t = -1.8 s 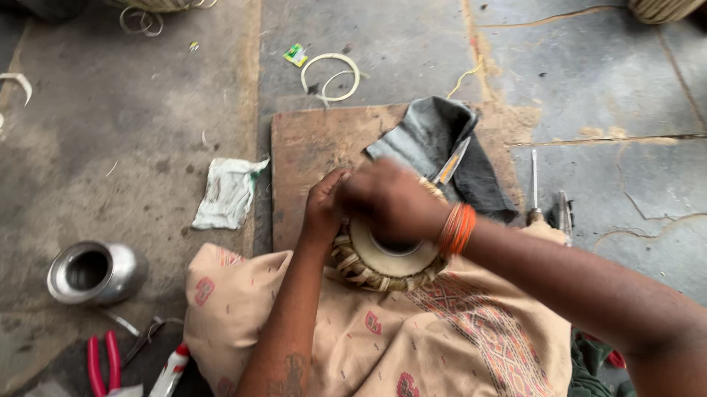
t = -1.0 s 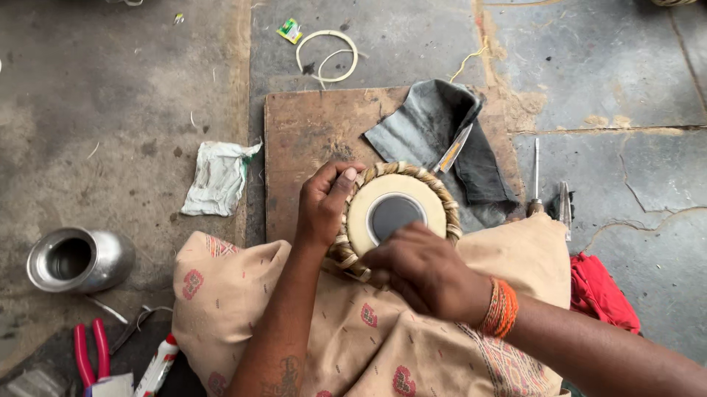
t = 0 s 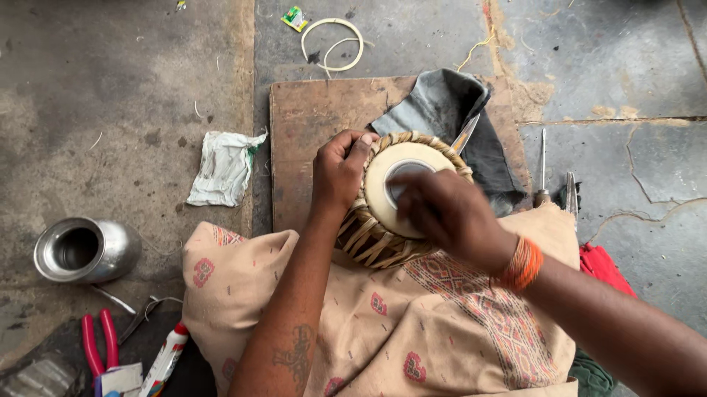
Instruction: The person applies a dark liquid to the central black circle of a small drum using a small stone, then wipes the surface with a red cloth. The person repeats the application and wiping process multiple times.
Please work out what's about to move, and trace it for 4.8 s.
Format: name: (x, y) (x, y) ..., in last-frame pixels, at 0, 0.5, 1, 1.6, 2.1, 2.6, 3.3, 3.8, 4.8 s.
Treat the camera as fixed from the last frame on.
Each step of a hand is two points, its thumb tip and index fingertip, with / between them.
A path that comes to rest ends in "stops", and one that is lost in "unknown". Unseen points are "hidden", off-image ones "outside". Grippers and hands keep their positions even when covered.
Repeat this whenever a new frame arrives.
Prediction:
small tabla drum with black centre: (404, 196) (403, 206) (405, 208) (403, 208) stops
left hand: (368, 137)/(375, 140) (365, 147)/(373, 152) (361, 153)/(373, 153) (357, 153)/(372, 154) (358, 149)/(372, 148) (359, 146)/(373, 148) (358, 147)/(372, 144) (356, 145)/(371, 145) (357, 146)/(369, 150)
right hand: (412, 193)/(399, 171) (398, 169)/(395, 155) (371, 230)/(373, 220) (357, 240)/(369, 221) (355, 183)/(361, 175) (358, 220)/(359, 209) (368, 227)/(365, 214) (404, 196)/(402, 187) (367, 177)/(369, 170)

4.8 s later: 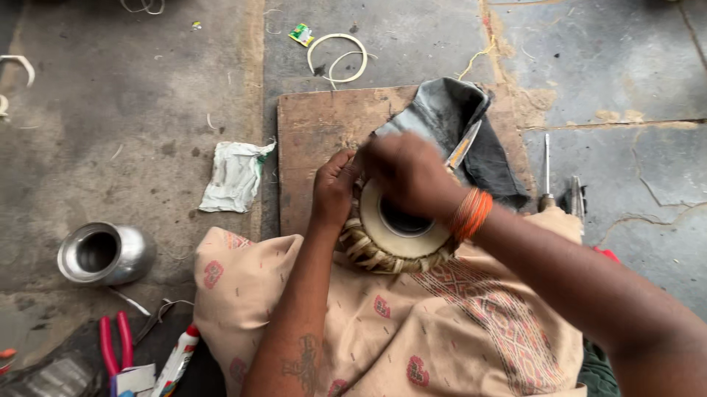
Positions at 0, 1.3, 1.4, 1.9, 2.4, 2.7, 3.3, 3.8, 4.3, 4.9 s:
small tabla drum with black centre: (402, 211) (395, 210) (395, 210) (390, 210) (382, 211) (381, 211) (369, 202) stops
smooth black stone: hidden (346, 287) (340, 261) (343, 184) (341, 175) (340, 169) (338, 158) hidden hidden hidden
left hand: (361, 153)/(373, 157) (369, 307)/(337, 269) (362, 280)/(327, 243) (359, 181)/(342, 166) (372, 180)/(369, 178) (388, 174)/(379, 176) (386, 167)/(373, 169) (387, 196)/(375, 198) (379, 179)/(362, 183) (370, 175)/(351, 179)
right hand: (371, 182)/(373, 175) (435, 278)/(444, 197) (408, 286)/(404, 223) (422, 285)/(431, 207) (396, 279)/(428, 199) (392, 289)/(440, 190) (381, 265)/(414, 169) (382, 266)/(414, 170) (381, 265)/(415, 168) (378, 265)/(418, 174)

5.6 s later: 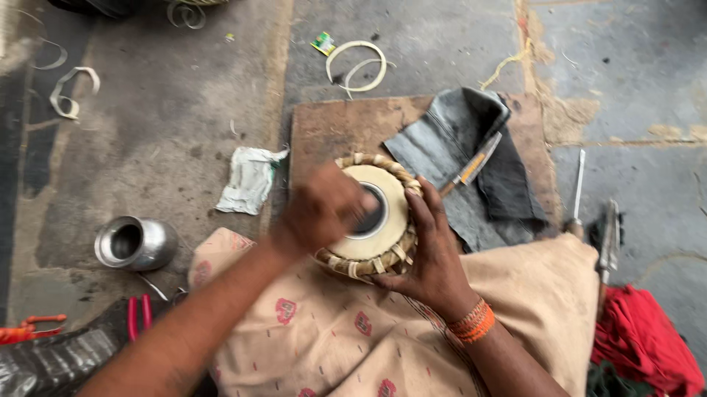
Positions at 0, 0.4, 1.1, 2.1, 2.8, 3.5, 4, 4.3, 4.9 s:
small tabla drum with black centre: (361, 214) (361, 214) (358, 211) (358, 213) (381, 230) (384, 223) stops
left hand: (364, 184)/(346, 188) (373, 181)/(357, 184) (380, 166)/(376, 169) (398, 182)/(382, 188) (425, 201)/(410, 210) (431, 183)/(419, 184) (424, 182)/(411, 184) (439, 199)/(422, 201) (406, 192)/(393, 194)
right hand: (370, 282)/(412, 192) (371, 282)/(415, 189) (362, 277)/(416, 182) (361, 276)/(417, 181) (377, 299)/(430, 207) (393, 286)/(443, 205) (386, 284)/(440, 199) (391, 287)/(445, 206) (392, 287)/(446, 203)

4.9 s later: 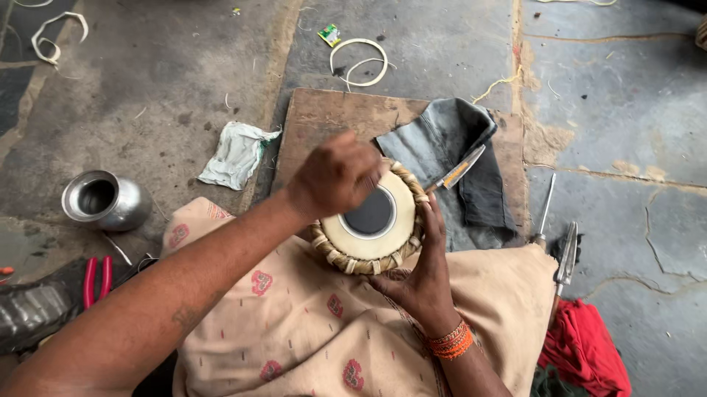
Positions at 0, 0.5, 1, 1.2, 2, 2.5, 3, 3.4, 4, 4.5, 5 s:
left hand: (391, 186)/(379, 185) (378, 196)/(360, 194) (384, 197)/(370, 199) (386, 197)/(370, 197) (377, 197)/(362, 199) (374, 199)/(359, 200) (383, 202)/(368, 201) (398, 207)/(384, 205) (389, 170)/(380, 172) (466, 351)/(439, 344) (402, 295)/(385, 240)
right hand: (364, 277)/(427, 201) (363, 280)/(425, 201) (360, 280)/(427, 202) (361, 280)/(423, 202) (359, 280)/(421, 201) (357, 282)/(420, 202) (358, 282)/(418, 202) (358, 284)/(416, 205) (357, 283)/(419, 199) (378, 261)/(424, 202) (407, 323)/(393, 293)

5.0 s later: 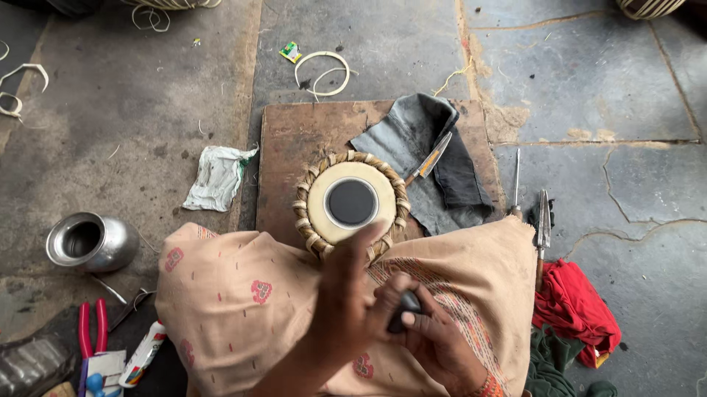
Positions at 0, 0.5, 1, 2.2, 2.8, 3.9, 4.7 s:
small tabla drum with black centre: (351, 206) (351, 206) (352, 207) (383, 192) (386, 185) (379, 188) (378, 201)
smooth black stone: (404, 310) (416, 297) (430, 198) (390, 196) (410, 157) (382, 178) (398, 164)
left hand: (400, 277)/(375, 229) (364, 269)/(344, 205) (370, 268)/(338, 211) (400, 249)/(342, 171) (397, 241)/(341, 162) (411, 241)/(350, 171) (398, 255)/(334, 186)
right hand: (410, 310)/(392, 285) (412, 307)/(411, 280) (409, 205)/(423, 182) (377, 192)/(385, 182) (389, 160)/(390, 151) (373, 165)/(375, 156) (378, 162)/(383, 157)

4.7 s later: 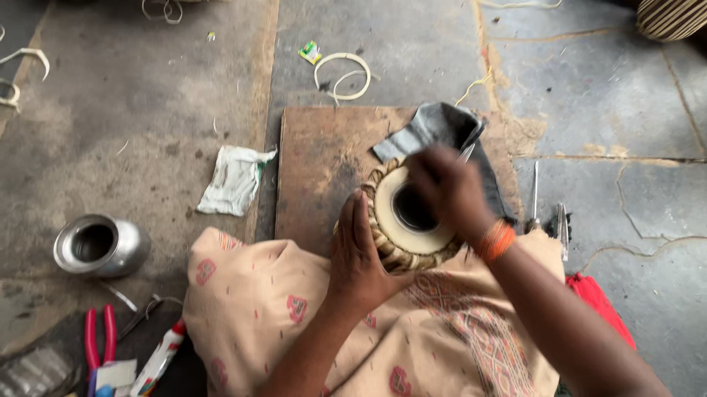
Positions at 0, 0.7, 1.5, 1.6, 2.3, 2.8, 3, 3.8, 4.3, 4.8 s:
small tabla drum with black centre: (411, 213) (396, 211) (394, 220) (398, 221) (399, 219) (400, 226) (396, 231) (379, 241) (381, 243) (400, 237)
smooth black stone: (426, 174) (406, 169) (385, 217) (380, 233) (388, 252) (416, 186) (379, 258) (388, 204) (463, 187) hidden
small steel pot: (101, 246) (101, 246) (101, 246) (101, 246) (101, 246) (103, 249) (103, 243) (331, 134) (326, 145) (333, 141)
left hand: (422, 266)/(363, 195) (399, 276)/(339, 216) outside/(282, 356) outside/(277, 370) (195, 355)/(113, 296) (81, 247)/(70, 248) (84, 239)/(78, 229) (320, 123)/(321, 114) (317, 136)/(315, 127) (387, 186)/(388, 170)
right hand: (406, 171)/(410, 166) (381, 192)/(381, 183) (371, 212)/(376, 207) (373, 213)/(378, 208) (375, 229)/(379, 222) (388, 208)/(391, 197) (371, 238)/(370, 227) (368, 227)/(369, 213) (454, 168)/(454, 163) (439, 191)/(437, 174)

